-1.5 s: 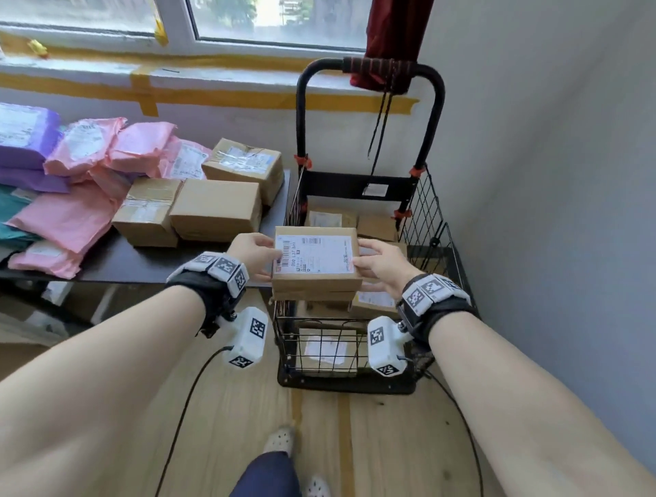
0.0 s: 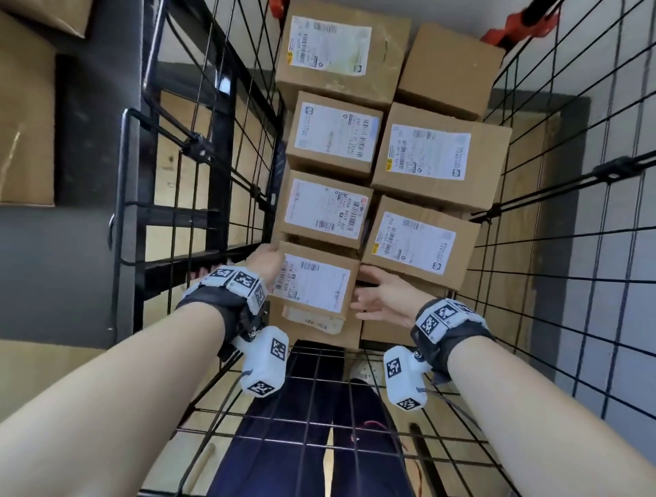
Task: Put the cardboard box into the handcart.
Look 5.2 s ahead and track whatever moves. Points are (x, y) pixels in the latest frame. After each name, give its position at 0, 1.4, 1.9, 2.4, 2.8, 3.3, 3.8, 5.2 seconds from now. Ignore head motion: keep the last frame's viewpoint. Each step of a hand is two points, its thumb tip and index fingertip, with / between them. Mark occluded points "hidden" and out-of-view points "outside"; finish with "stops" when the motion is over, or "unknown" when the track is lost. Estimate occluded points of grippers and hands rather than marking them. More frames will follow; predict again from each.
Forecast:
small cardboard box with white label: (314, 282) (310, 268) stops
plain cardboard box: outside outside outside outside outside (303, 239) (405, 260) (397, 292)
left hand: (281, 257)/(283, 252) outside outside outside outside (76, 305)/(84, 216) (346, 236)/(341, 234) (372, 256)/(360, 270)
right hand: (361, 301)/(358, 269) (78, 428)/(139, 341) outside outside outside (542, 357)/(532, 292) (480, 261)/(477, 258) (478, 281)/(459, 289)

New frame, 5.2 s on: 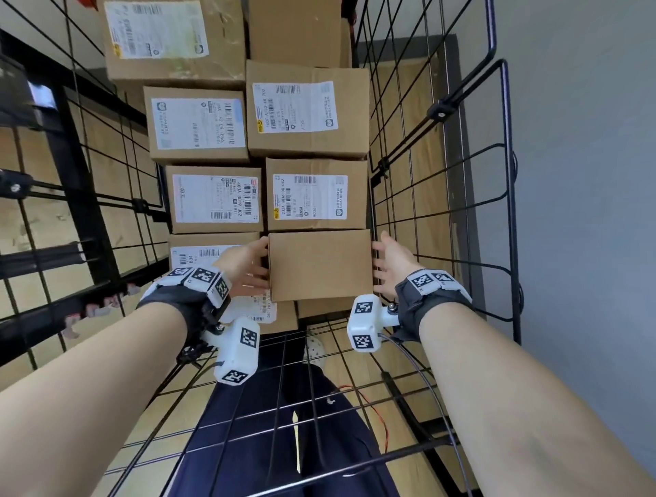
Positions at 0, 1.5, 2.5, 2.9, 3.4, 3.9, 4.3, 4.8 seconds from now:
plain cardboard box: (320, 264) (318, 245) stops
small taped cardboard box: hidden hidden outside outside (207, 254) (271, 300) (266, 329) (253, 312)

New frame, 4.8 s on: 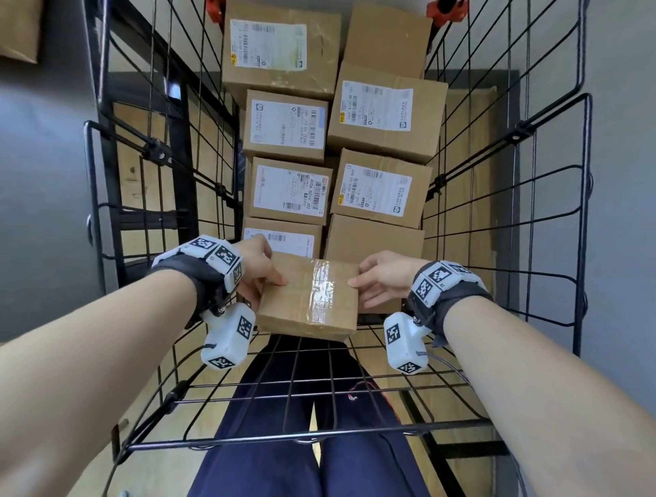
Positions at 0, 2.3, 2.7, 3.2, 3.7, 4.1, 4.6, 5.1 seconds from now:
plain cardboard box: (373, 246) (373, 246) (374, 252) (358, 250) (365, 251) (376, 256) stops
small taped cardboard box: (310, 296) (293, 304) stops
small cardboard box with yellow-marked label: (381, 190) (381, 190) (381, 190) (381, 190) (369, 180) (370, 179) (382, 186) (378, 191)
left hand: (284, 288)/(275, 263) (260, 262)/(259, 267) (321, 253)/(323, 229) (311, 213)/(319, 203) (325, 259)/(370, 240) (361, 230)/(368, 195) (346, 184)/(350, 155) (335, 147)/(343, 116)
right hand: (351, 288)/(353, 279) (337, 275)/(335, 272) (398, 253)/(419, 241) (410, 217)/(431, 206) (409, 193)/(412, 161) (399, 190)/(417, 178) (420, 185)/(421, 177) (427, 153)/(438, 136)

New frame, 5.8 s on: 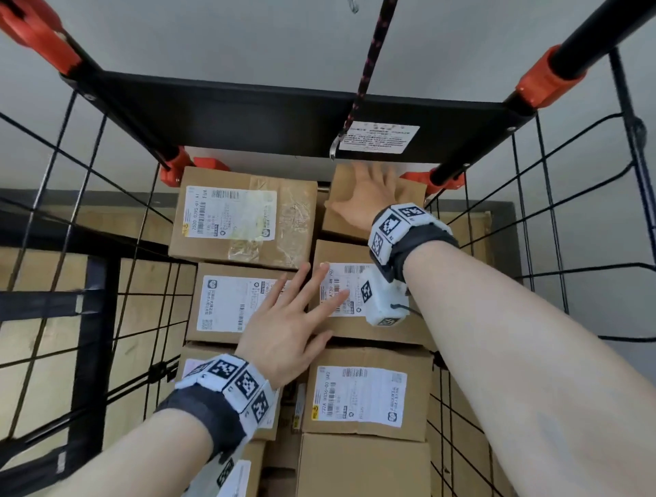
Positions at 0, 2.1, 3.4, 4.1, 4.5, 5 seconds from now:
plain cardboard box: (364, 467) (339, 475) (332, 467) stops
left hand: (332, 331)/(343, 290) (274, 491)/outside unknown
right hand: (330, 201)/(354, 158) outside/(409, 490) unknown

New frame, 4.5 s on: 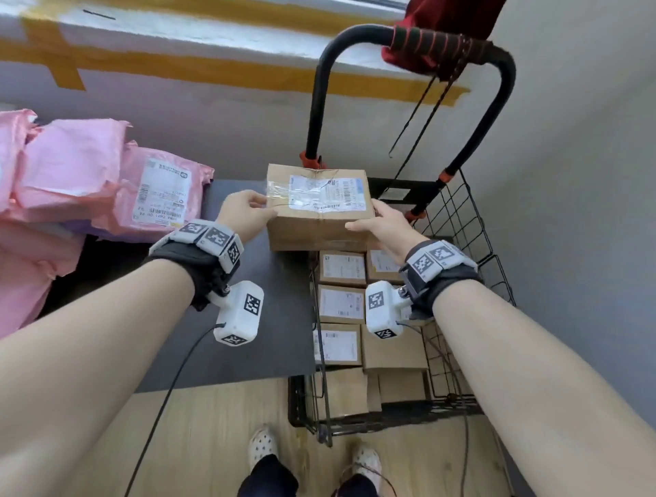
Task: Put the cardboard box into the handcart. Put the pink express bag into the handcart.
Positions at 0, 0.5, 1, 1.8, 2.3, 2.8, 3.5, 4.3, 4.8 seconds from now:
taped cardboard box with label: (319, 206) (439, 266) (441, 306) (423, 368) (420, 368) (412, 383) (405, 383) stops
left hand: (276, 211)/(269, 203) (417, 264)/(392, 254) (419, 297)/(406, 296) (395, 360)/(382, 366) (391, 362)/(382, 361) (383, 378)/(377, 375) (379, 350)/(376, 347) (401, 313)/(393, 305) (237, 392)/(237, 363)
right hand: (342, 227)/(352, 207) (461, 286)/(453, 264) (449, 300)/(442, 297) (433, 345)/(441, 359) (435, 352)/(443, 360) (430, 376)/(432, 369) (428, 353)/(436, 352) (458, 288)/(447, 283) (354, 306)/(337, 282)

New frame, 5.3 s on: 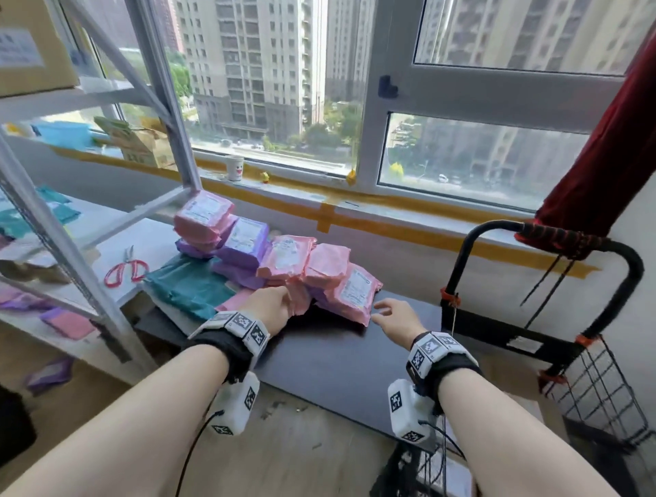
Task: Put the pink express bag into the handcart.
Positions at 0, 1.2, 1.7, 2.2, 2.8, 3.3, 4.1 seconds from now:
pink express bag: (327, 264) (331, 257) (358, 278) (443, 344) (556, 411) (506, 371) (466, 354)
left hand: (289, 304)/(292, 302) (312, 263)/(319, 257) (341, 290)/(334, 289) (410, 351)/(416, 330) (525, 421)/(523, 394) (486, 372)/(484, 360) (450, 365)/(445, 352)
right hand: (372, 316)/(373, 308) (342, 268)/(349, 258) (376, 293)/(387, 278) (466, 378)/(484, 353) (592, 446)/(587, 419) (526, 403)/(522, 383) (479, 382)/(480, 371)

